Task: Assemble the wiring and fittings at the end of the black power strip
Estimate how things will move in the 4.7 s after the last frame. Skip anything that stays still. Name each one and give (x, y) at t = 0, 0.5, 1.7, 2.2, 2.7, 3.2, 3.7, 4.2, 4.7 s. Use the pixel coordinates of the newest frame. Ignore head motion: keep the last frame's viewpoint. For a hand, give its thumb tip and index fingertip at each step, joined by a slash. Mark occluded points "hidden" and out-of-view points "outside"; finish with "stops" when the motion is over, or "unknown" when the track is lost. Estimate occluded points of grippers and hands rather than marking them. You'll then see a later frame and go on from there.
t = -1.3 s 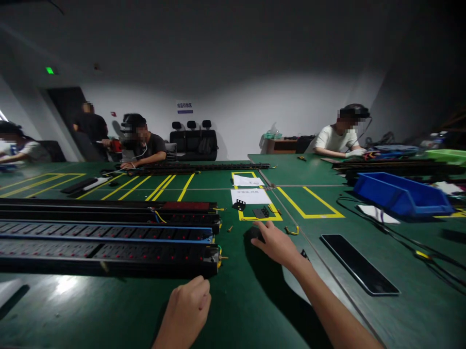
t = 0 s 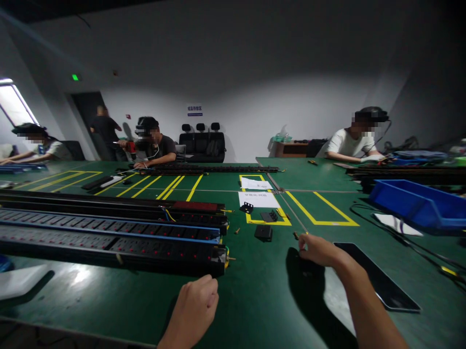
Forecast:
black perforated metal bracket: (309, 264) (261, 255) (253, 257) (261, 251) (262, 252) (263, 254) (259, 254) stops
right hand: (305, 252)/(299, 249) (268, 243)/(265, 240) (250, 251)/(247, 246) (259, 255)/(250, 245) (259, 256)/(249, 246) (257, 258)/(247, 249) (256, 259)/(244, 251) (256, 259)/(245, 258) (257, 259)/(243, 253)

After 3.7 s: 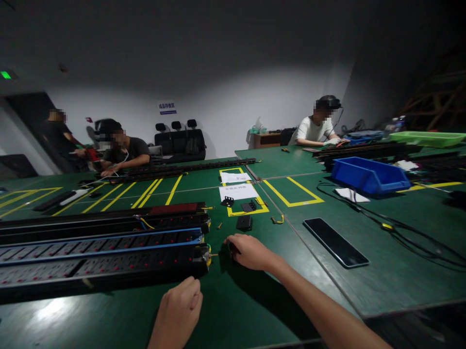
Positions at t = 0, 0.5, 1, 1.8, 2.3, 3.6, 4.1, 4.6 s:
black perforated metal bracket: (232, 249) (231, 249) (231, 249) (231, 250) (232, 255) (237, 229) (239, 231) (231, 238)
right hand: (237, 252)/(226, 246) (237, 252)/(227, 253) (238, 252)/(224, 249) (236, 254)/(224, 250) (236, 271)/(220, 246) (234, 235)/(236, 227) (239, 226)/(237, 224) (229, 235)/(224, 233)

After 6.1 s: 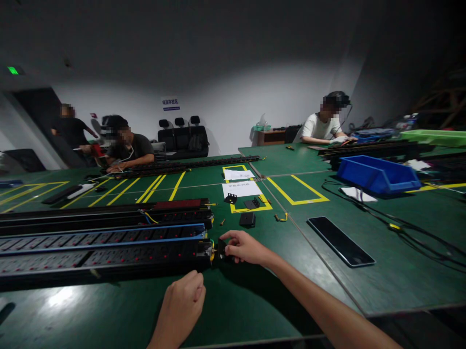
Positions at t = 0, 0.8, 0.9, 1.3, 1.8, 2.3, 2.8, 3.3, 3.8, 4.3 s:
left hand: (194, 284)/(195, 298) (194, 284)/(195, 299) (194, 284)/(195, 299) (194, 285)/(195, 298) (194, 285)/(195, 299) (194, 285)/(195, 298) (204, 282)/(207, 259) (209, 275)/(207, 253) (211, 270)/(211, 255) (210, 272)/(211, 254)
right hand: (227, 251)/(219, 241) (227, 266)/(217, 240) (225, 270)/(216, 238) (221, 269)/(216, 239) (220, 269)/(216, 240) (219, 267)/(215, 239) (219, 270)/(216, 241) (219, 270)/(216, 241) (219, 269)/(216, 240) (215, 270)/(213, 240)

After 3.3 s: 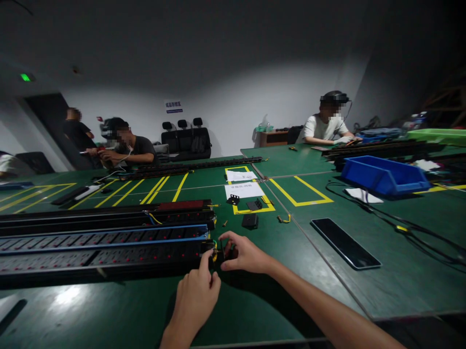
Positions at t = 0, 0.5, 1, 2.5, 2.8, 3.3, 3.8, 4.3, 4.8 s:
left hand: (212, 275)/(210, 253) (213, 270)/(213, 255) (213, 272)/(213, 254) (208, 284)/(209, 291) stops
right hand: (222, 270)/(219, 241) (222, 269)/(218, 241) (218, 269)/(216, 240) (230, 256)/(227, 250) (223, 259)/(225, 257) stops

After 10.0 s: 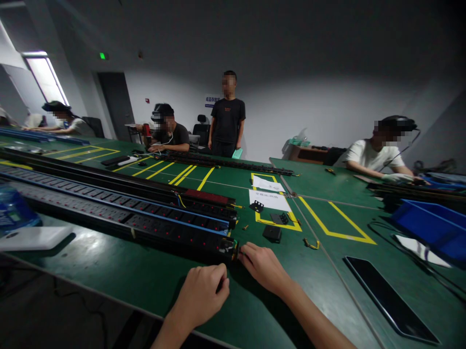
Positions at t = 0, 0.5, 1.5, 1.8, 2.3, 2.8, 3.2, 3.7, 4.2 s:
right hand: (242, 254)/(242, 259) (241, 253)/(241, 259) (289, 235)/(286, 222) (296, 242)/(290, 230) (290, 240)/(285, 229) (288, 239)/(287, 227) (288, 243)/(283, 238) (285, 241)/(285, 242) (280, 242)/(282, 241)

